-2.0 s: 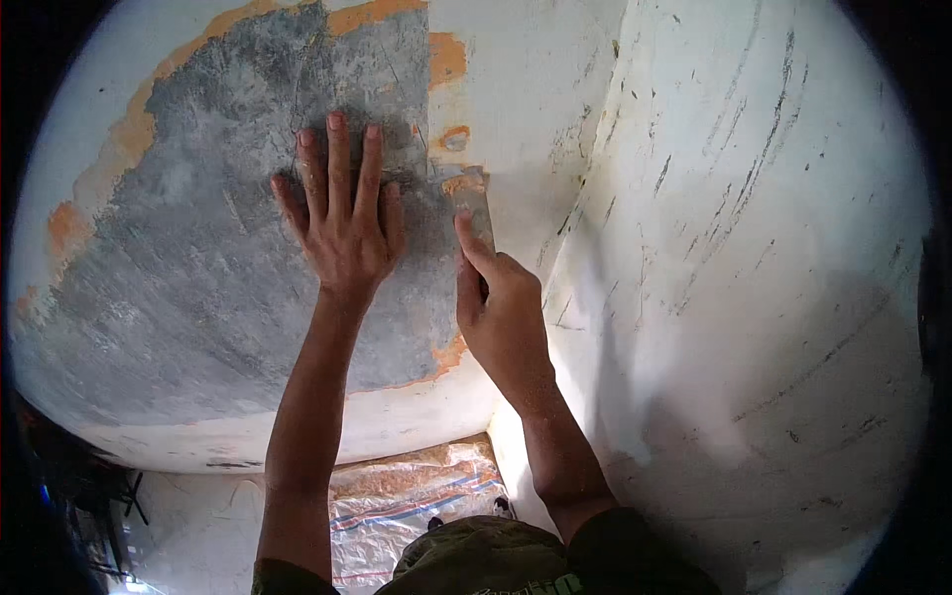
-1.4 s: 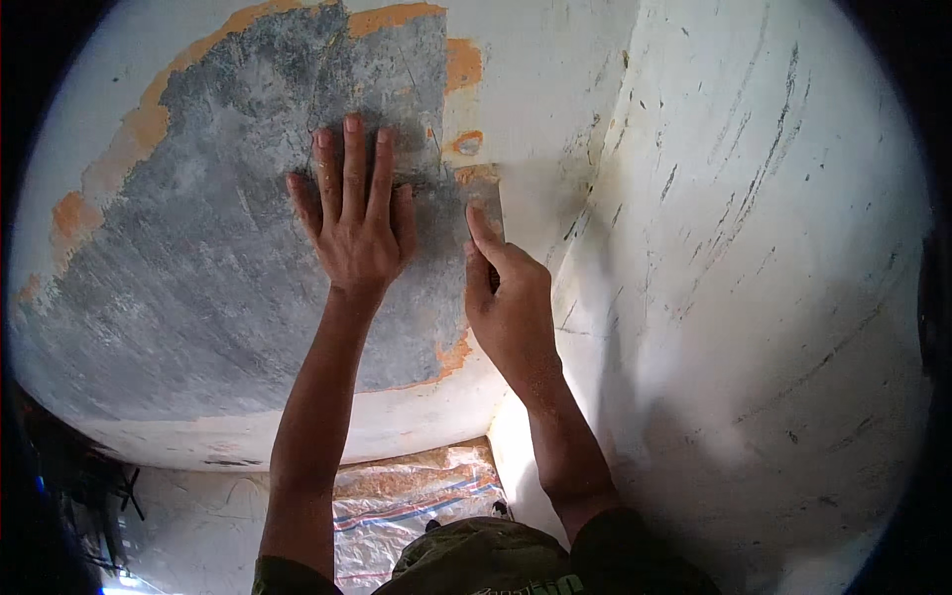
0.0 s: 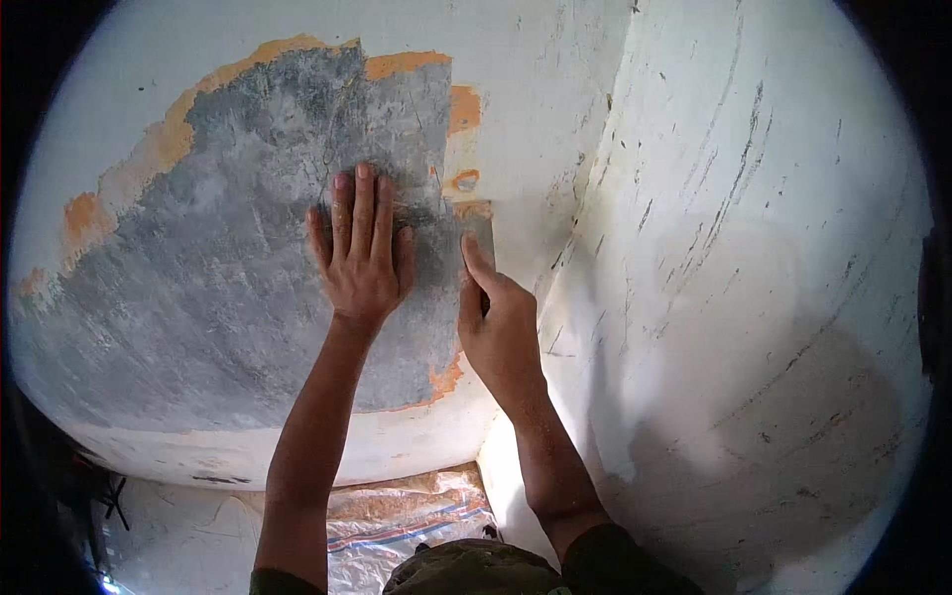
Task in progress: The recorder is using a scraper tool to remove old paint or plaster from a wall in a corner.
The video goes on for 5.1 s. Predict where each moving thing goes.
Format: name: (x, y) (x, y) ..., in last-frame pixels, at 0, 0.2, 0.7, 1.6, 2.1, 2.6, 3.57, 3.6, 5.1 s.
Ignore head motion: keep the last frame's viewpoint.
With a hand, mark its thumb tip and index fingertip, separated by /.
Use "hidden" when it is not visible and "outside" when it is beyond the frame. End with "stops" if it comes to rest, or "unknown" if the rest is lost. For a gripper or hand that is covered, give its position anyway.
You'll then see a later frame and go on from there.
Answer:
right hand: (463, 285)/(468, 243) (461, 297)/(465, 256) (465, 296)/(468, 251) (462, 294)/(465, 247) (455, 287)/(460, 239) (445, 280)/(447, 233) (444, 278)/(449, 237) (445, 272)/(451, 230) (450, 261)/(456, 221)

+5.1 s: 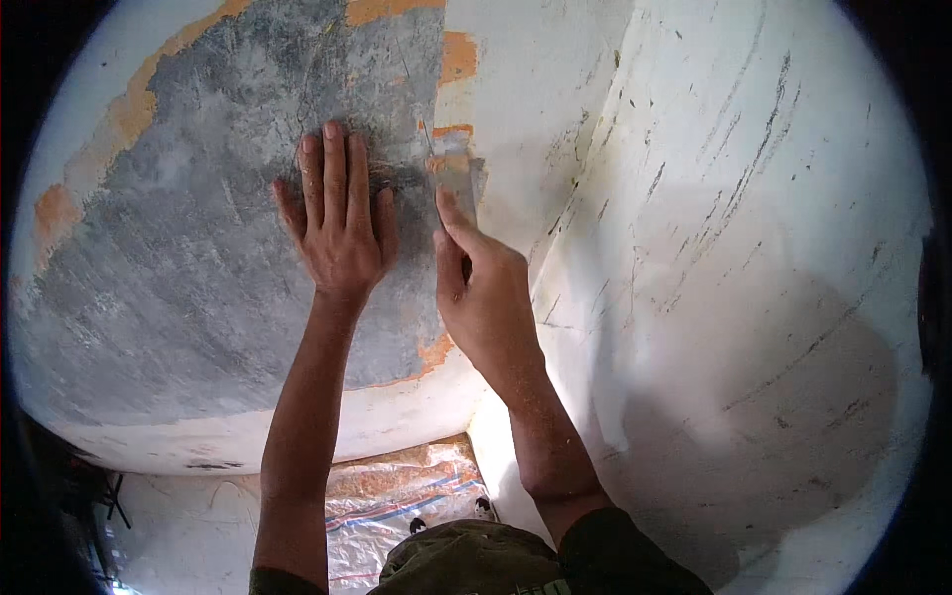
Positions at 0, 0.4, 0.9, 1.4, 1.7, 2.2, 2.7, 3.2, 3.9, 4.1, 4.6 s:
metal scraper with black and yellow handle: (463, 242) (474, 266) (485, 237) (482, 235) (480, 235) (462, 258) (471, 256) (469, 277) (477, 250) (474, 278) (479, 261)
right hand: (441, 225)/(447, 181) (455, 267)/(459, 220) (462, 239)/(467, 191) (462, 238)/(468, 187) (468, 235)/(465, 207) (460, 245)/(448, 287) (469, 241)/(458, 285) (471, 250)/(462, 296) (476, 229)/(466, 278) (473, 249)/(465, 298) (475, 234)/(467, 283)

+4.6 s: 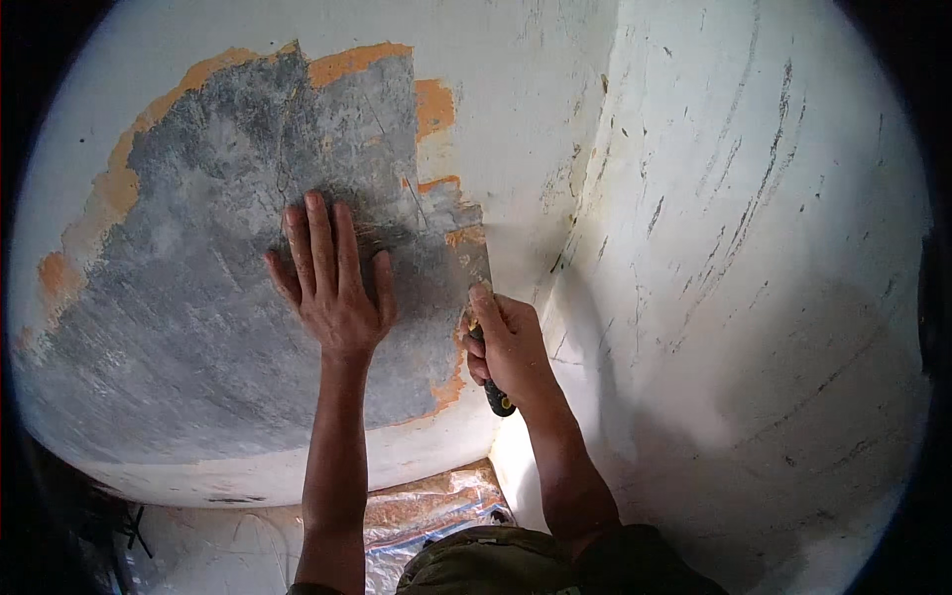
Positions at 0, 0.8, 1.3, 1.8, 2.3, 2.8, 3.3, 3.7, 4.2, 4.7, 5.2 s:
metal scraper with black and yellow handle: (479, 309) (477, 317) (475, 315) (471, 313) (480, 295) (474, 274) (476, 271) (477, 266) (478, 270) (477, 290) (475, 306)
right hand: (473, 283)/(468, 332) (475, 287)/(468, 338) (472, 287)/(467, 338) (468, 282)/(462, 328) (474, 261)/(468, 314) (468, 247)/(460, 301) (474, 247)/(467, 303) (475, 243)/(470, 299) (473, 243)/(470, 300) (472, 259)/(468, 314) (469, 268)/(466, 320)

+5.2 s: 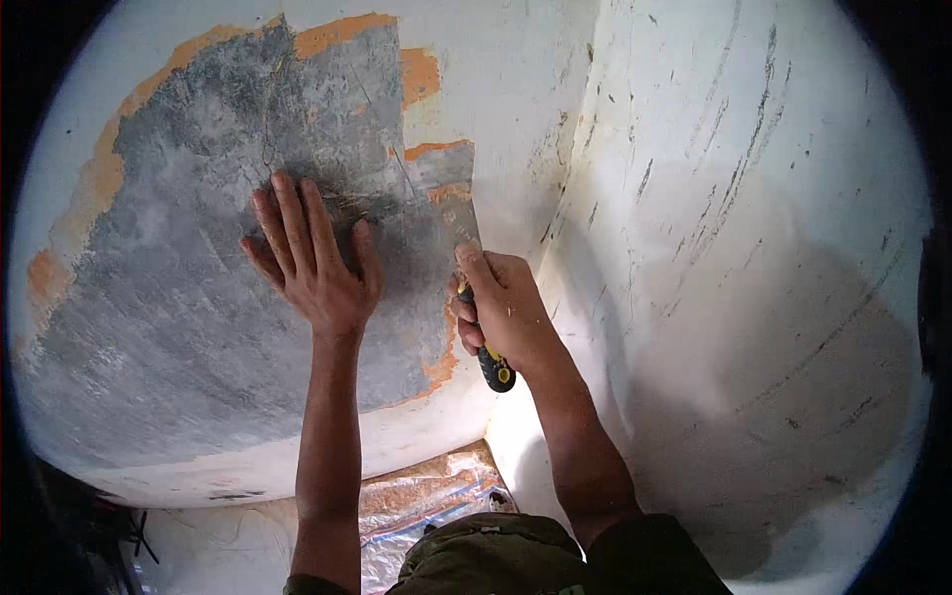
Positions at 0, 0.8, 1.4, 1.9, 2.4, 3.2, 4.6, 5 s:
metal scraper with black and yellow handle: (469, 275) (461, 257) (447, 268) (447, 249) (442, 237) (446, 246) (449, 284) (444, 250)
right hand: (462, 236)/(460, 290) (443, 278)/(450, 213) (430, 279)/(430, 218) (422, 261)/(425, 198) (424, 252)/(425, 190) (426, 255)/(429, 195) (447, 264)/(436, 273) (430, 221)/(421, 263)

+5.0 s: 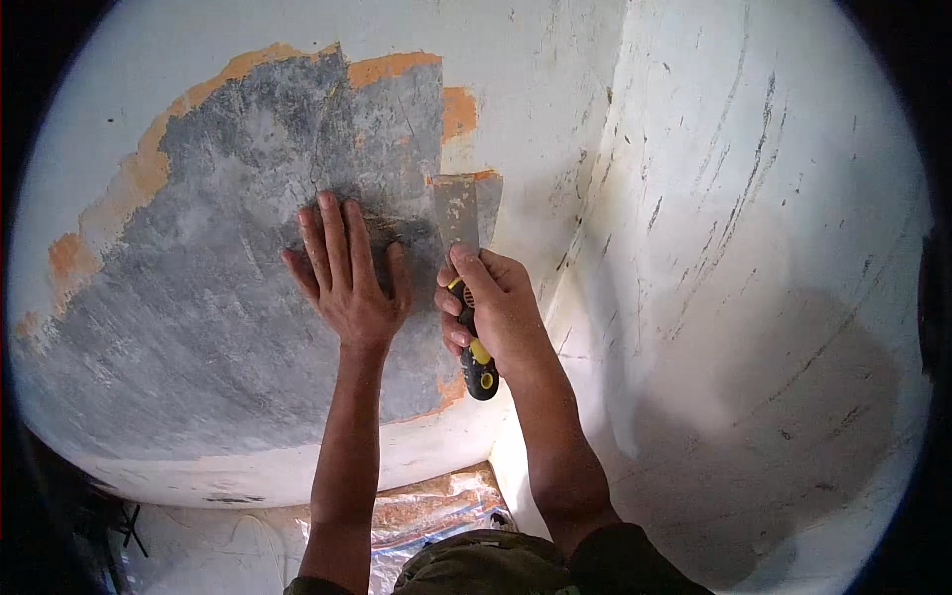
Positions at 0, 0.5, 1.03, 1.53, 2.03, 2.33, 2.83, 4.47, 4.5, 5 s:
metal scraper with black and yellow handle: (466, 274) (463, 280) (455, 300) (450, 297) (459, 279) (469, 303) (469, 293) (466, 275) (465, 281) (468, 295)
right hand: (454, 247)/(444, 285) (455, 259)/(447, 296) (445, 271)/(439, 308) (441, 266)/(431, 302) (453, 247)/(441, 285) (465, 273)/(453, 312) (459, 262)/(453, 301) (457, 239)/(450, 282) (455, 246)/(449, 289) (455, 255)/(448, 296)

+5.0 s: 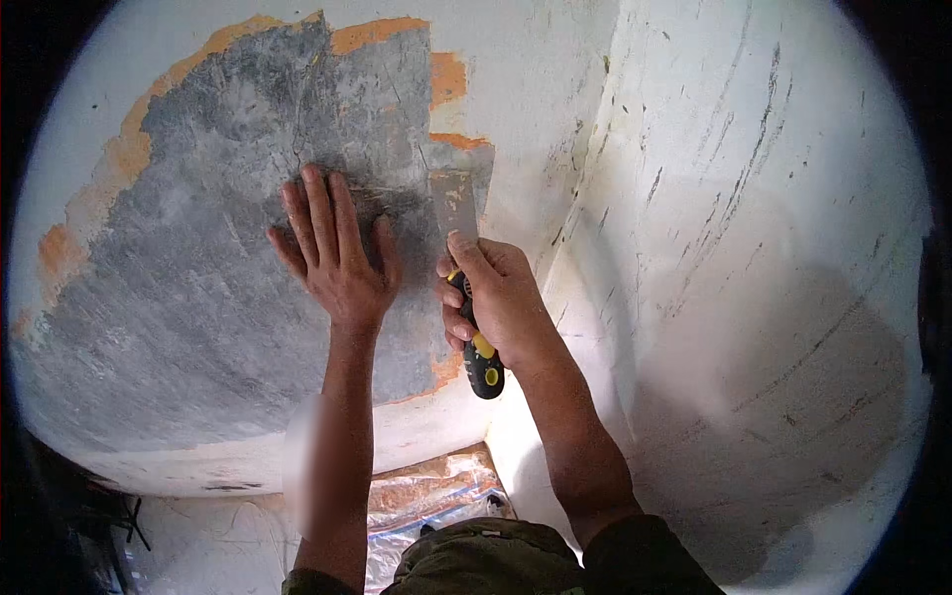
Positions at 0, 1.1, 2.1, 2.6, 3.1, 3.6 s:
metal scraper with black and yellow handle: (466, 268) (467, 246) (488, 255) (490, 238) (495, 238) (492, 248)
right hand: (451, 226)/(445, 269) (456, 210)/(449, 256) (477, 222)/(471, 267) (490, 206)/(479, 260) (498, 202)/(484, 261) (494, 214)/(482, 268)

